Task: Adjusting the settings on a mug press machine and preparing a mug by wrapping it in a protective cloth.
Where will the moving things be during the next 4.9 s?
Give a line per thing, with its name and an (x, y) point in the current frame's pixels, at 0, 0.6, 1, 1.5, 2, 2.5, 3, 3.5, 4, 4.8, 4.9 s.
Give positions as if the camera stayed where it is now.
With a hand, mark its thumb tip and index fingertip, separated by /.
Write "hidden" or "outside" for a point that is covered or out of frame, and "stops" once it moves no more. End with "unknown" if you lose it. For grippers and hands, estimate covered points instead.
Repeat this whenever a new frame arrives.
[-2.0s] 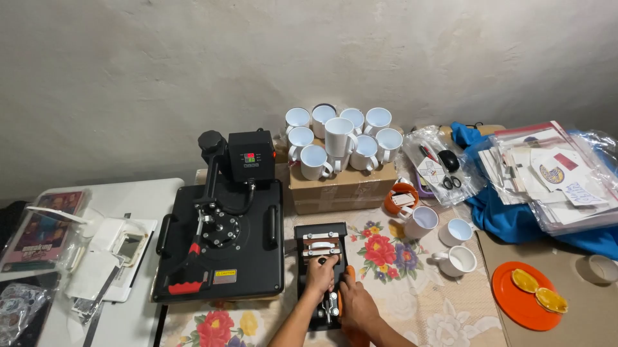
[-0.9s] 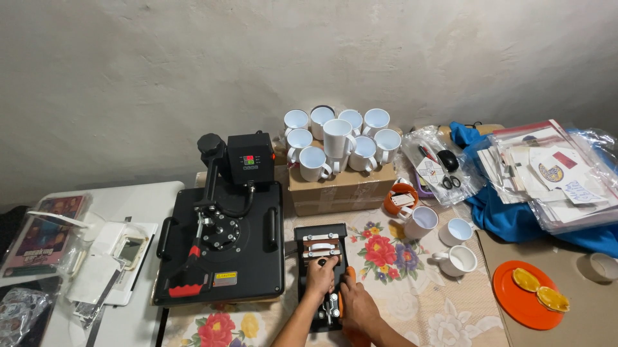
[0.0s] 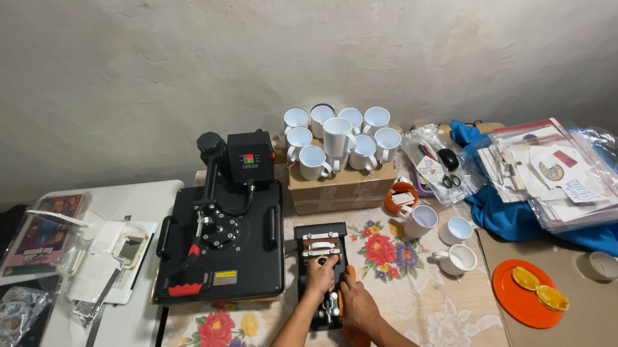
left hand: (337, 256)/(330, 268) (337, 255)/(329, 269) (334, 254)/(329, 271) (333, 255)/(330, 272) (333, 256)/(331, 272) (332, 255)/(330, 273) (332, 255)/(331, 272) (331, 253)/(331, 272) (322, 248)/(331, 270) (325, 249)/(323, 256) (327, 248)/(323, 256)
right hand: (339, 319)/(340, 285) (339, 321)/(341, 285) (340, 321)/(342, 285) (340, 323)/(342, 285) (339, 325)/(343, 285) (340, 324)/(341, 286) (343, 317)/(341, 284) (345, 319)/(345, 292) stops

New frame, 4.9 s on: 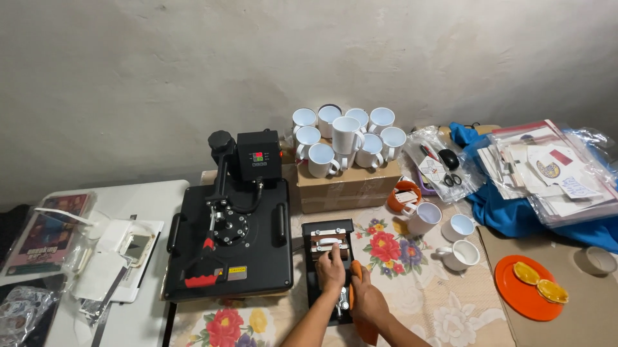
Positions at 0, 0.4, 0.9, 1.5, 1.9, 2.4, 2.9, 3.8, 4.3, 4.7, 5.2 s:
left hand: (335, 243)/(329, 251) (338, 244)/(343, 262) (339, 244)/(341, 265) stops

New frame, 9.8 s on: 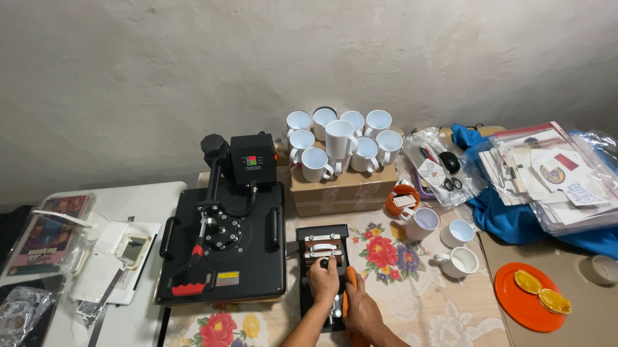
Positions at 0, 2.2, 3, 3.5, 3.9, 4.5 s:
left hand: (331, 254)/(332, 271) (345, 292)/(342, 279) unknown

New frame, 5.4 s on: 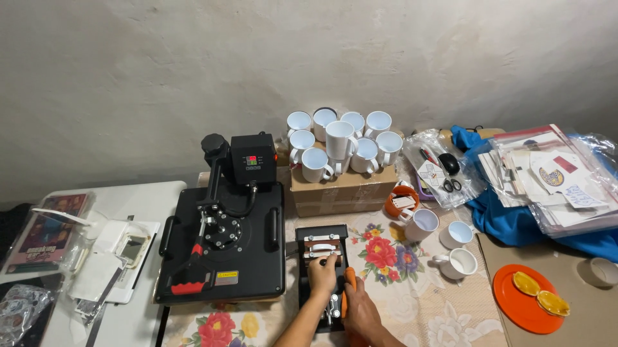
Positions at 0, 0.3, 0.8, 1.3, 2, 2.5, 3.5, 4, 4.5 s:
right hand: (347, 317)/(345, 286) (347, 318)/(345, 289) (346, 318)/(346, 289) (346, 318)/(346, 290) (343, 325)/(345, 286) (335, 299)/(346, 275) (337, 314)/(344, 294) unknown

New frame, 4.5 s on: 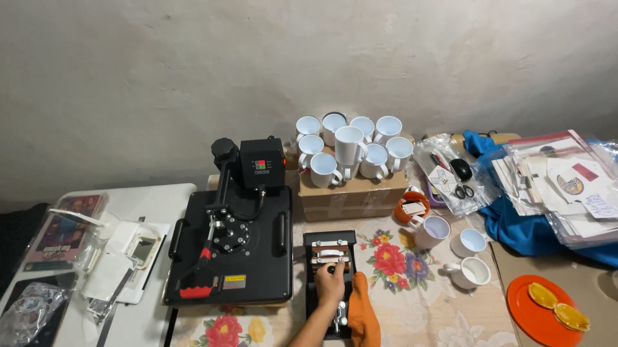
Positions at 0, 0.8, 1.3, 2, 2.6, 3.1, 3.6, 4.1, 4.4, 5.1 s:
right hand: (357, 327)/(353, 319) (349, 293)/(357, 273) (359, 278)/(352, 277) (382, 302)/(404, 301) (353, 308)/(350, 295) (356, 330)/(355, 296) (359, 335)/(356, 298) (350, 306)/(346, 288) (352, 309)/(350, 295) (355, 325)/(349, 296)

